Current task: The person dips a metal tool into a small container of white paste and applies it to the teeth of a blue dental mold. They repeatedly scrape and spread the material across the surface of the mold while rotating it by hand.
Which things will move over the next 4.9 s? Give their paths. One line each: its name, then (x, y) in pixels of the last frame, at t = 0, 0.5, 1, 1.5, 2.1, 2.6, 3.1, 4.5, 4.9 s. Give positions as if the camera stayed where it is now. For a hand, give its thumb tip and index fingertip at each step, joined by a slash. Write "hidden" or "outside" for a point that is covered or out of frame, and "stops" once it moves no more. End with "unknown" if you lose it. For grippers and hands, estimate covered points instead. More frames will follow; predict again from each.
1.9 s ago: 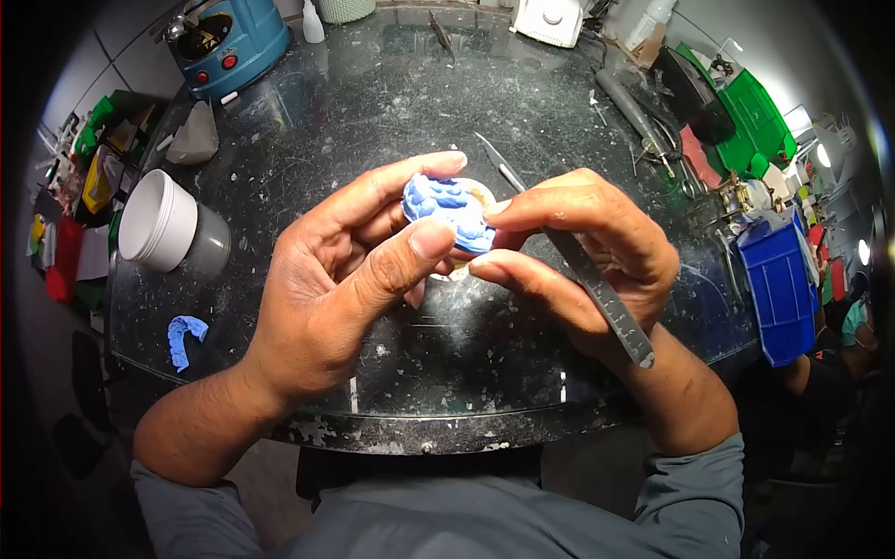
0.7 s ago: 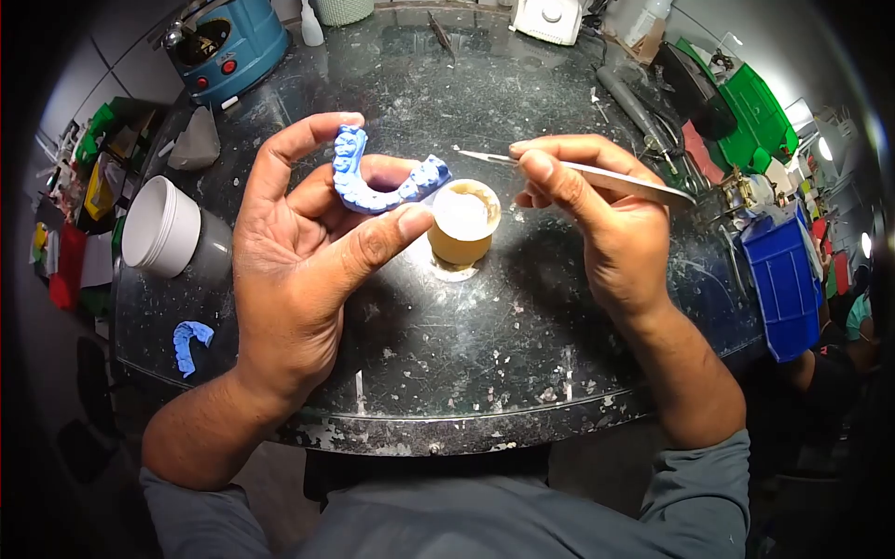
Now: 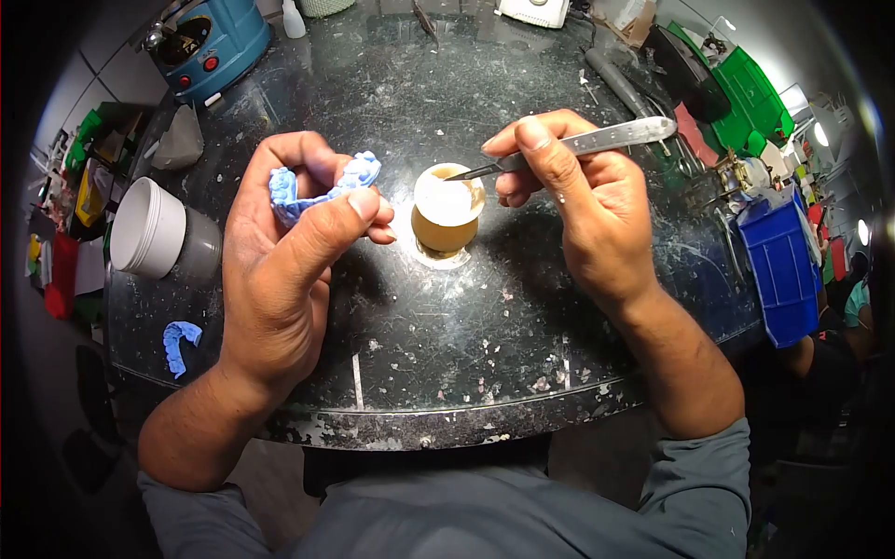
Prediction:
blue dental mold: (319, 193) (357, 173) (385, 170) (374, 163) (404, 158) (425, 185) (424, 186) (417, 193) (416, 192)
metal scalpel tool: (566, 147) (559, 149) (558, 149) (552, 150) (573, 199) (570, 233) (567, 251) (575, 258) (596, 245)
left hand: (371, 198)/(334, 149) (367, 195)/(366, 155) (351, 160)/(382, 153) (328, 151)/(372, 157) (368, 175)/(403, 165) (418, 237)/(414, 174) (413, 236)/(412, 180) (401, 234)/(409, 185) (402, 234)/(404, 184)
right hand: (534, 130)/(496, 148) (522, 136)/(494, 155) (519, 135)/(491, 154) (524, 131)/(490, 151) (530, 201)/(540, 127) (513, 225)/(565, 176) (518, 222)/(544, 199) (535, 237)/(551, 208) (548, 222)/(570, 186)

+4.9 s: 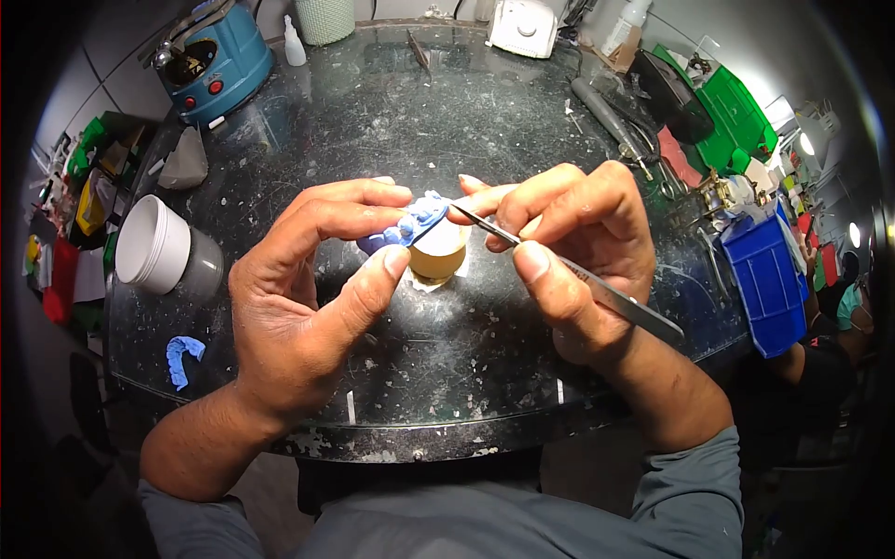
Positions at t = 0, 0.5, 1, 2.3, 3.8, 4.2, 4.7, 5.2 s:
blue dental mold: (410, 225) (348, 204) (325, 203) stops
metal scalpel tool: (566, 271) (567, 175) (532, 309) (457, 246) (434, 219) (446, 229) (404, 209) (362, 189)
left hand: (397, 263)/(399, 219) (346, 219)/(343, 194) (432, 263)/(462, 247) (436, 272)/(445, 261) (428, 246)/(441, 242) (448, 263)/(451, 251) (396, 229)/(430, 205) (368, 213)/(410, 197)
right hand: (523, 252)/(543, 220) (547, 158)/(531, 148) (509, 285)/(536, 252) (494, 230)/(460, 200) (464, 235)/(451, 215) (469, 229)/(466, 216) (604, 117)/(602, 118) (647, 155)/(647, 166)

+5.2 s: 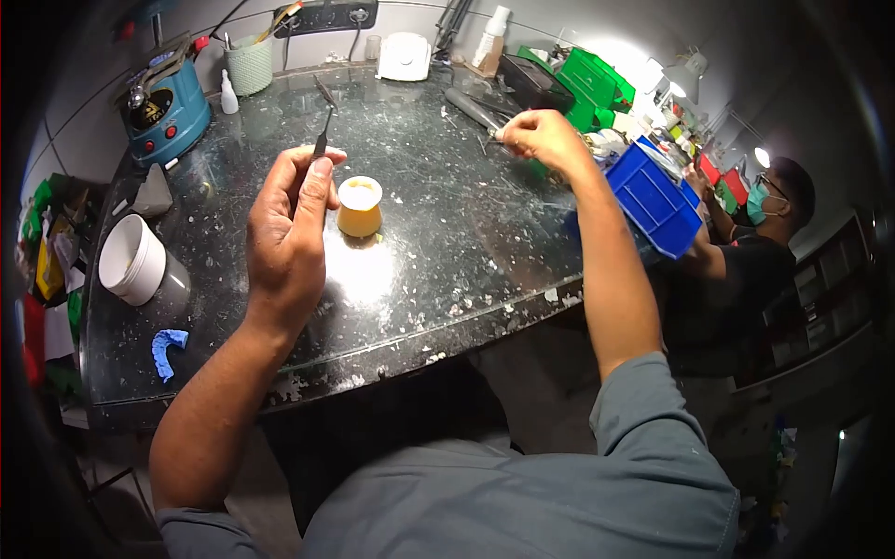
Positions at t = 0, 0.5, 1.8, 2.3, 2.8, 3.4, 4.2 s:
metal scalpel tool: (319, 151) (342, 158) (320, 181) (326, 160) (335, 164) (336, 164) (387, 113)
left hand: (324, 160)/(344, 155) (344, 174)/(364, 167) (321, 166)/(348, 174) (336, 168)/(346, 169) (341, 173)/(352, 172) (341, 175)/(353, 174) (323, 183)/(295, 139)
right hand: (503, 126)/(506, 134) (511, 184)/(517, 181) (381, 96)/(370, 104) (362, 115)/(355, 116) (361, 120)/(355, 122) (363, 124)/(354, 123) (407, 73)/(396, 65)

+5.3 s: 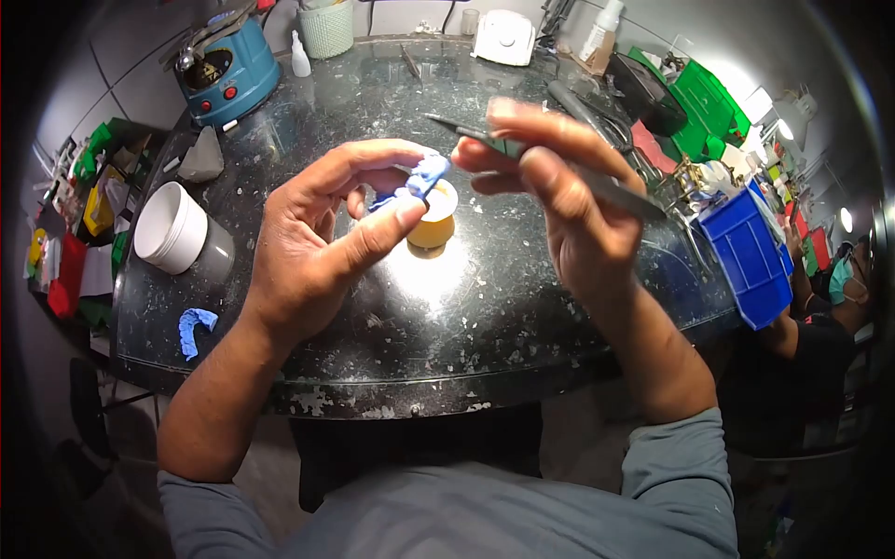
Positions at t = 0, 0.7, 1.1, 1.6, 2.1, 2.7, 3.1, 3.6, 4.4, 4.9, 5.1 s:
blue dental mold: (417, 183) (407, 191) (413, 193) (428, 199) stops
metal scalpel tool: (545, 164) (533, 235) (536, 241) (541, 239) (544, 234) (544, 232) (547, 231) (550, 233) (552, 245) (569, 200) (552, 210)
left hand: (407, 209)/(408, 153) (398, 226)/(410, 167) (408, 231)/(414, 169) (436, 247)/(418, 164) (427, 245)/(415, 169) (430, 237)/(429, 173) (421, 243)/(415, 172) unknown
right hand: (532, 162)/(506, 111) (477, 213)/(488, 195) (475, 215)/(489, 200) (488, 216)/(490, 195) (486, 216)/(488, 196) (487, 219)/(492, 203) (496, 220)/(498, 197) (495, 226)/(495, 198) (490, 226)/(497, 198) (524, 185)/(501, 145) (472, 200)/(468, 160)

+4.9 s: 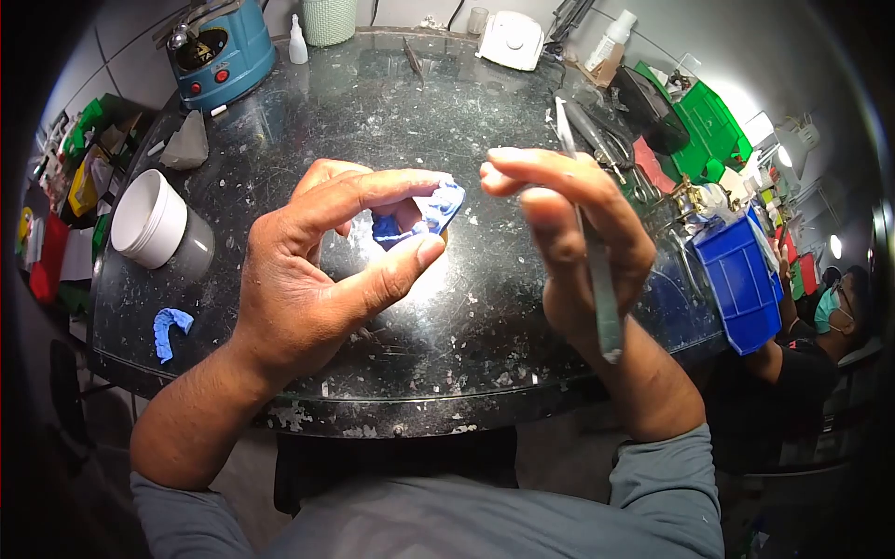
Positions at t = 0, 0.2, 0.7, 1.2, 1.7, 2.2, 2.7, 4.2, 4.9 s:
blue dental mold: (424, 217) (424, 220) (404, 214) (413, 196) (411, 200) (424, 202) (437, 201) (417, 188) (429, 191)
metal scalpel tool: (589, 235) (565, 239) (568, 230) (577, 230) (571, 232) (566, 220) (570, 220) (549, 218) (559, 218)
left hand: (421, 258)/(427, 185) (408, 254)/(428, 179) (392, 243)/(366, 94) (407, 240)/(379, 112) (421, 254)/(388, 131) (416, 250)/(386, 135) (428, 235)/(388, 196) (416, 225)/(376, 158) (396, 211)/(401, 134)
right hand: (542, 214)/(517, 163) (477, 220)/(476, 175) (478, 229)/(481, 201) (483, 227)/(493, 194) (481, 240)/(498, 198) (495, 204)/(495, 175) (506, 181)/(477, 164) (478, 204)/(469, 174) (480, 200)/(477, 158)

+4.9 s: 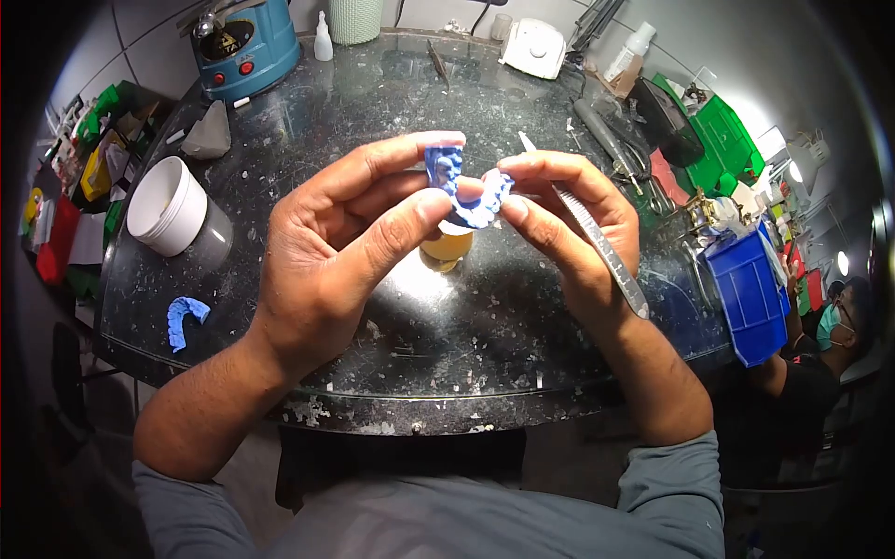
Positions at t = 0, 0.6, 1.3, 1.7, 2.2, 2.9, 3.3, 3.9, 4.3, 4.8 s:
blue dental mold: (467, 193) (450, 206) (443, 206) (445, 210) (446, 209) (448, 207) (446, 205) (442, 203) (440, 203) (449, 209)
metal scalpel tool: (587, 225) (546, 298) (526, 309) (534, 307) (541, 306) (552, 310) (561, 313) (561, 204) (558, 190) (570, 253)
left hand: (439, 210)/(442, 136) (457, 245)/(413, 191) (448, 246)/(405, 200) (447, 245)/(407, 206) (447, 249)/(408, 207) (450, 254)/(407, 211) (451, 241)/(402, 202) (451, 224)/(408, 197) (450, 227)/(408, 197) (452, 232)/(410, 205)
right hand: (514, 204)/(512, 163) (487, 275)/(520, 244) (484, 281)/(494, 251) (489, 282)/(499, 249) (505, 281)/(506, 254) (522, 289)/(510, 261) (528, 283)/(524, 257) (532, 210)/(531, 192) (537, 186)/(531, 187) (507, 239)/(507, 207)

